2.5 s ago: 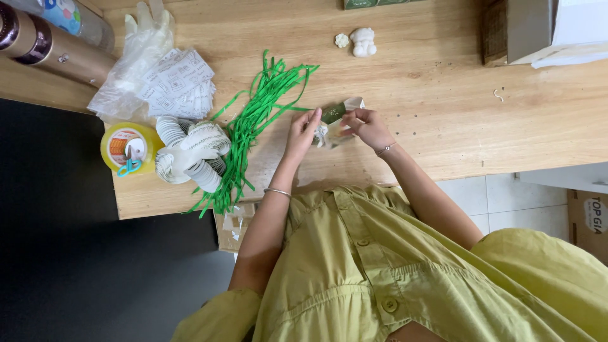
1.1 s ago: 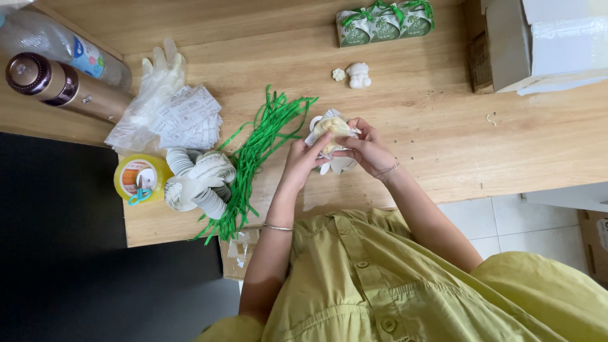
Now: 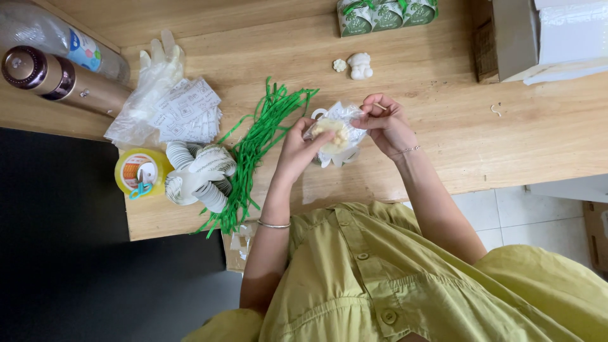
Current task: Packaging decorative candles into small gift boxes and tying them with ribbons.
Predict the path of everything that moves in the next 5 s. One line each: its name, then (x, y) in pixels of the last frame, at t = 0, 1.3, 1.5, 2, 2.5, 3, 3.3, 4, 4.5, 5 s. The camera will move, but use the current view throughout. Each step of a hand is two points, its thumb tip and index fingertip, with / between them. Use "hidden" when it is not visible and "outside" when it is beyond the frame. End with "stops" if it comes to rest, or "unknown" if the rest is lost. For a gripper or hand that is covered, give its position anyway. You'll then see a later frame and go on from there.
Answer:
round cream candle with figures: (330, 132) (312, 118) (320, 116) (329, 120) (331, 125) (364, 115) (383, 95) (381, 92) (381, 72) (383, 72)
clear bag with printed leaflet: (342, 127) (329, 116) (332, 113) (339, 117) (344, 120) (330, 124) (311, 128) (291, 135) stops
left hand: (332, 135)/(326, 127) (318, 116)/(299, 99) (321, 112)/(303, 92) (331, 119)/(311, 97) (336, 122)/(313, 102) (327, 124)/(318, 116) (296, 131)/(291, 116) (280, 137)/(276, 125) (277, 139)/(273, 130) (278, 139)/(273, 131)
right hand: (361, 123)/(368, 105) (374, 104)/(376, 93) (374, 111)/(368, 103) (352, 122)/(351, 117) (353, 124)/(350, 119) (384, 101)/(373, 100) (408, 81)/(384, 79) (417, 81)/(387, 63) (414, 66)/(373, 80) (419, 70)/(377, 77)

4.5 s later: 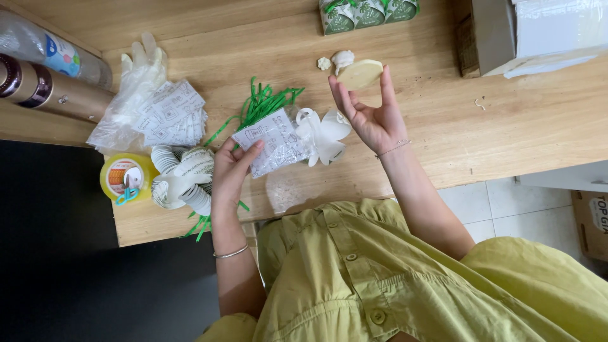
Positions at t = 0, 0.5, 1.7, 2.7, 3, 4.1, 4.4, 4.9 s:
round cream candle with figures: (360, 74) (363, 74) (370, 50) (347, 41) stops
clear bag with printed leaflet: (272, 142) (273, 143) (272, 154) (288, 115) (291, 105) (306, 132) (302, 133) (276, 143)
left hand: (259, 145)/(255, 135) (260, 145)/(256, 137) (263, 155)/(257, 153) (276, 127)/(269, 127) (275, 118)/(270, 117) (305, 121)/(301, 89) (292, 125)/(292, 111) (262, 140)/(258, 135)
right hand: (391, 68)/(352, 82) (395, 72)/(356, 80) (382, 40)/(377, 42) (355, 50)/(365, 43) (299, 129)/(297, 118) (325, 122)/(325, 104) (321, 124)/(321, 108) (296, 128)/(290, 124)

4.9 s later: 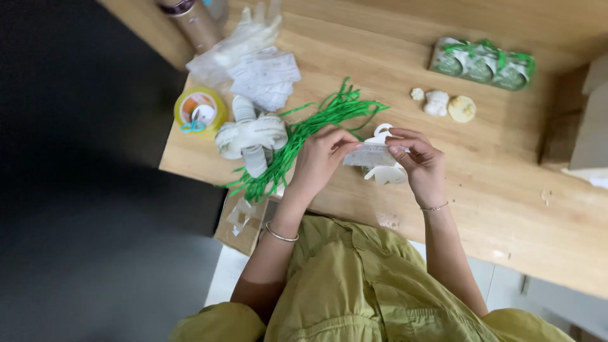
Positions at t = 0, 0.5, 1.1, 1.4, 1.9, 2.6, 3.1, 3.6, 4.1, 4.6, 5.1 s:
leaf-print paper gift box: (384, 166) (384, 166) (384, 166) (384, 166) (384, 166) (384, 166) (384, 166) (385, 119) (330, 99) (233, 116) (243, 136)
clear bag with printed leaflet: (369, 155) (364, 156) (380, 177) (354, 157) (243, 38) (252, 47) (262, 61) (262, 65) hidden hidden hidden
left hand: (359, 146)/(356, 140) (349, 157)/(338, 160) (368, 157)/(357, 159) (331, 136)/(320, 144) (219, 19)/(211, 28) (285, 46)/(277, 12) (277, 86)/(265, 51) (266, 64)/(253, 46) (241, 123)/(226, 113) (237, 137)/(229, 122) (232, 145)/(230, 125)
right hand: (392, 149)/(389, 142) (384, 138)/(380, 135) (379, 146)/(377, 145) (362, 128)/(359, 126) (384, 114)/(381, 109) (411, 131)/(406, 129) (424, 146)/(425, 142) (409, 142)/(410, 132) (373, 105)/(380, 94) (266, 130)/(259, 118) (275, 132)/(271, 114)

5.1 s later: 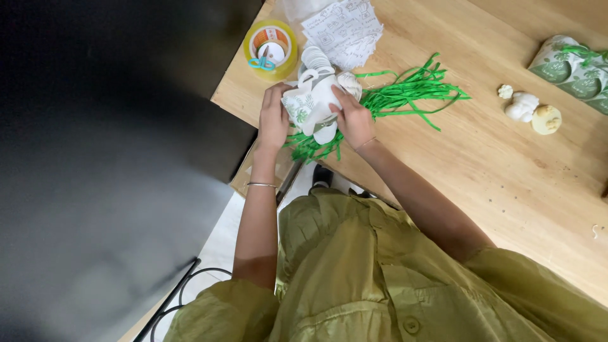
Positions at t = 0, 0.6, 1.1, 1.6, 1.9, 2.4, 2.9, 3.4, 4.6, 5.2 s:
leaf-print paper gift box: (313, 103) (316, 101) (337, 89) (329, 79) stops
leaf-print paper gift box: (555, 60) (555, 60) (555, 60) (555, 60) (555, 60) (554, 46) (461, 152) (458, 160) (448, 160) (471, 170)
green ribbon: (571, 50) (571, 50) (571, 50) (571, 50) (571, 50) (559, 48) (469, 153) (463, 163) (471, 147) (490, 162)
left hand: (283, 108)/(288, 87) (304, 106)/(288, 89) (330, 96)/(322, 70) (433, 146)/(444, 140) (424, 153)/(431, 148) (446, 142)/(453, 132) (460, 168)/(481, 136) (458, 169)/(474, 144) (450, 166)/(452, 150) (476, 180)/(478, 164)
right hand: (330, 107)/(332, 87) (343, 108)/(341, 103) (412, 130)/(412, 120) (586, 88)/(595, 86) (576, 55)/(587, 43) (564, 63)/(575, 55) (471, 161)/(481, 152) (484, 179)/(480, 179) (470, 158)/(474, 161) (493, 179)/(493, 182)

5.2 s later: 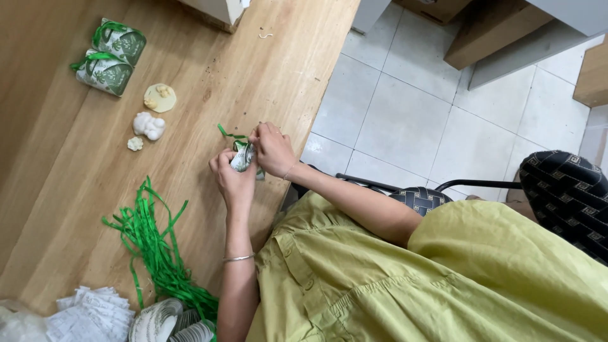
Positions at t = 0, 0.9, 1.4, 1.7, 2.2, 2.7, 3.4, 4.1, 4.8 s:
leaf-print paper gift box: (242, 158) (206, 178) (203, 210) (198, 213) (198, 213) (198, 213) (203, 197) (200, 200) (205, 194)
green ribbon: (235, 138) (190, 165) (222, 135) (198, 207) (182, 254) (138, 237) hidden hidden hidden
left hand: (253, 156)/(235, 155) (218, 174)/(192, 184) (217, 204)/(193, 216) (221, 229)/(144, 234) (187, 301)/(197, 287) (173, 285)/(146, 289) (200, 196)/(190, 196) (196, 199)/(189, 197) (214, 192)/(199, 187)
right hand: (253, 139)/(256, 137) (213, 160)/(212, 158) (217, 102)/(213, 109) (193, 200)/(185, 202) (185, 223)/(182, 223) (133, 188)/(127, 186) (204, 178)/(208, 176) (206, 201)/(194, 187) (211, 185)/(210, 172)

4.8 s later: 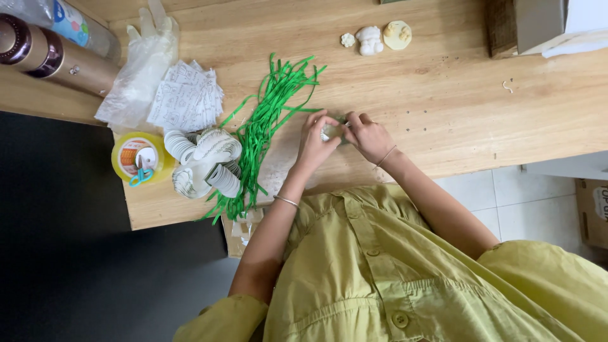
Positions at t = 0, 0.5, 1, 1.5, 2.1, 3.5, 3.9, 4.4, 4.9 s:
leaf-print paper gift box: (335, 131) (363, 129) (366, 129) (357, 129) (362, 132) (355, 152) stops
cream daisy-shaped candle: hidden hidden hidden (352, 131) (354, 131) (352, 132) (343, 129) (338, 118) (343, 123)
clear bag with printed leaflet: hidden hidden hidden (348, 129) (350, 127) (360, 127) (350, 122) stops
left hand: (337, 137)/(333, 124) (357, 137)/(355, 119) (357, 138)/(356, 119) (342, 147)/(325, 116) (356, 145)/(345, 110) (355, 132)/(351, 113) (348, 130)/(338, 113) (338, 116)/(323, 92) (340, 119)/(333, 102)
right hand: (343, 130)/(351, 122) (369, 126)/(373, 117) (373, 128)/(376, 125) (388, 119)/(390, 119) (390, 118)/(390, 116) (375, 129)/(368, 118) (385, 120)/(388, 97) (380, 113)/(370, 103) (356, 119)/(357, 108)

